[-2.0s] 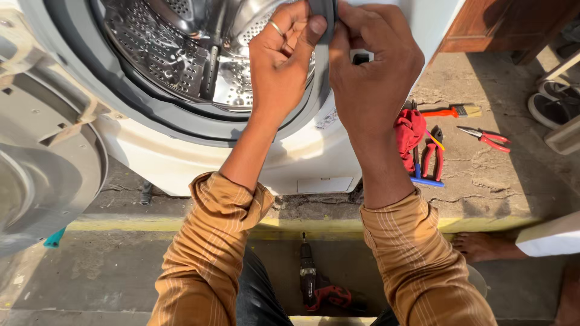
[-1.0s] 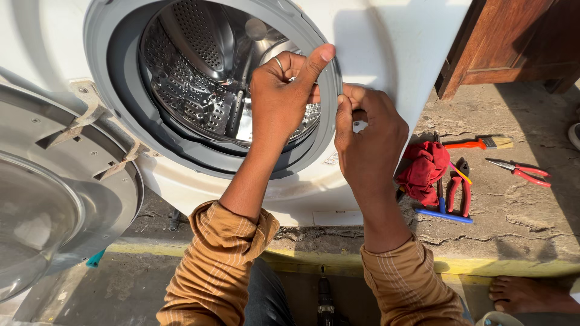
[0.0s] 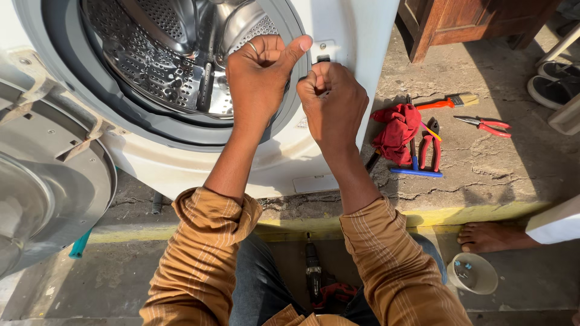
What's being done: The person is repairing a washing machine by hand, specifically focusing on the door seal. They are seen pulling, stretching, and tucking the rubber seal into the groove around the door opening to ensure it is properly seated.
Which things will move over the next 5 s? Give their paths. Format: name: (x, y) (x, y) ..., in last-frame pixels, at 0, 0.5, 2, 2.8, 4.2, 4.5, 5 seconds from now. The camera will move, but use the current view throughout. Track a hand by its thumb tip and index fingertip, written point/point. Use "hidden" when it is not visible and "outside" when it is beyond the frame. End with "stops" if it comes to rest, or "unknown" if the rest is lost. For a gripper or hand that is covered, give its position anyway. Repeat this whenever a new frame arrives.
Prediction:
gray rubber door seal: (190, 133) (194, 142) (200, 132) (208, 133) (229, 135) (227, 130) (256, 134)
left hand: (305, 48)/(293, 61) (318, 66)/(295, 73) (329, 80)/(303, 81) (325, 91)/(299, 101) (317, 124)/(303, 116) (307, 118)/(291, 108) (254, 152)/(251, 145)
right hand: (308, 82)/(317, 87) (315, 89)/(319, 87) (316, 105)/(321, 115) (307, 122)/(306, 117) (310, 135)/(309, 128) (307, 144)/(305, 139) (276, 144)/(263, 137)

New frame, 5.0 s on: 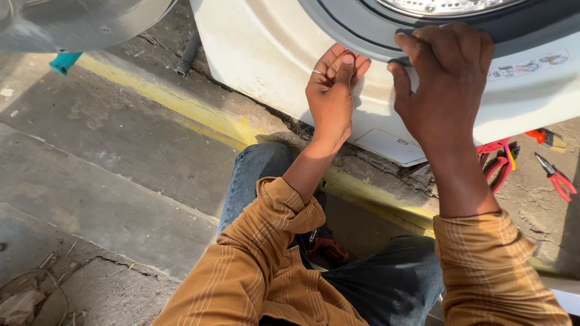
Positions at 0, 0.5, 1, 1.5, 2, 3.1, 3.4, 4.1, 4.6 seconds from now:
gray rubber door seal: (381, 38) (368, 35) (372, 35) (373, 35) (364, 25) (338, 12) (341, 8) (394, 30) (391, 36)
left hand: (347, 57)/(347, 43) (352, 58)/(361, 49) (366, 65)/(368, 55) (354, 61)/(361, 55) (346, 46)/(343, 43) (322, 44)/(327, 41) (317, 42)/(321, 39) (328, 40)/(323, 26) (326, 46)/(320, 35)
right hand: (402, 75)/(404, 54) (382, 57)/(383, 40) (389, 49)/(391, 41) (383, 50)/(394, 41) (373, 41)/(380, 34) (336, 37)/(344, 25) (333, 32)/(341, 25) (304, 273)/(293, 239) (330, 307)/(324, 291)

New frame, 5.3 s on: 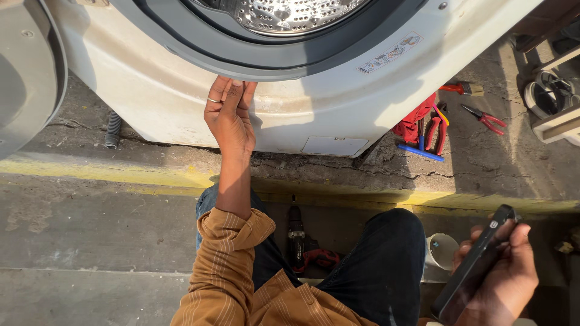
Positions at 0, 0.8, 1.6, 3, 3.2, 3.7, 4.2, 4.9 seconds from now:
gray rubber door seal: (281, 59) (299, 64) (259, 59) (266, 61) (251, 56) (249, 48) (241, 57) (224, 42)
left hand: (238, 84)/(233, 71) (227, 87)/(229, 74) (232, 80)/(238, 73) (238, 72)/(237, 64) (232, 74)/(226, 62) (234, 75)/(232, 65) (221, 67)/(223, 64) (223, 66)/(224, 74)
right hand: (531, 230)/(495, 223) (465, 210)/(448, 207) outside (248, 69)/(255, 60) (234, 74)/(243, 61) (251, 67)/(255, 59) (240, 62)/(251, 59) (239, 66)/(243, 59)

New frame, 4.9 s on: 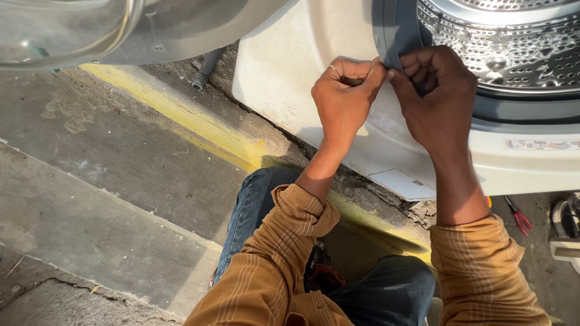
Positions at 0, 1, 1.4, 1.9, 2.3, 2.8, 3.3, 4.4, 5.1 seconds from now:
gray rubber door seal: (403, 47) (403, 46) (399, 49) (392, 42) (394, 27) (400, 55) (442, 110) (423, 56) (427, 43)
left hand: (381, 65)/(374, 72) (386, 57)/(384, 39) (376, 51)/(376, 44) (372, 34)/(367, 29) (370, 30)/(359, 15) (386, 4)/outside outside outside outside
right hand: (395, 76)/(407, 73) (395, 67)/(404, 64) (395, 62)/(403, 60) (386, 59)/(402, 58) (386, 44)/(403, 37) (394, 21)/(413, 20) (379, 19)/(396, 33) outside outside

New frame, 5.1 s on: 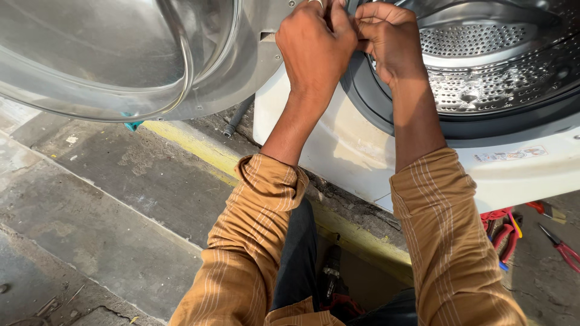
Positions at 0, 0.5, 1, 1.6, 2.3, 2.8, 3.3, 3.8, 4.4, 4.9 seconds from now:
gray rubber door seal: (376, 104) (423, 134) (374, 111) (370, 105) (362, 107) (420, 125) (351, 103) (349, 102) (352, 134) (340, 109)
left hand: outside/(331, 16) (327, 3)/(322, 9) (336, 1)/(331, 13) outside/(326, 13) (328, 8)/(321, 20) (330, 2)/outside (318, 58)/(315, 50) (317, 55)/(325, 55) (312, 78)/(314, 75) (317, 79)/(317, 84)
right hand: (351, 18)/(351, 18) (344, 25)/(347, 23) (350, 13)/(352, 14) (349, 14)/(350, 10) (348, 27)/(346, 22) (346, 25)/(351, 11) (332, 52)/(341, 45) (334, 44)/(342, 40) (328, 74)/(335, 72) (329, 93)/(340, 76)

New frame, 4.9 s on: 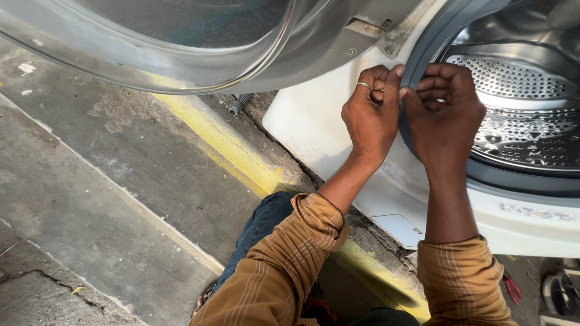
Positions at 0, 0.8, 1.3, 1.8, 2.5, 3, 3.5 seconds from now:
gray rubber door seal: (410, 113) (414, 114) (417, 118) (421, 122) (441, 146) (455, 176) hidden
left hand: (398, 73)/(392, 79) (394, 123)/(397, 122) (395, 133)/(396, 128) (402, 128)/(393, 129) (419, 153)/(411, 137) (423, 189)/(438, 179) unknown
right hand: (407, 93)/(428, 80) (410, 133)/(417, 128) (411, 136)/(419, 134) (411, 138)/(421, 134) (428, 168)/(442, 169) (473, 266)/(492, 263) outside

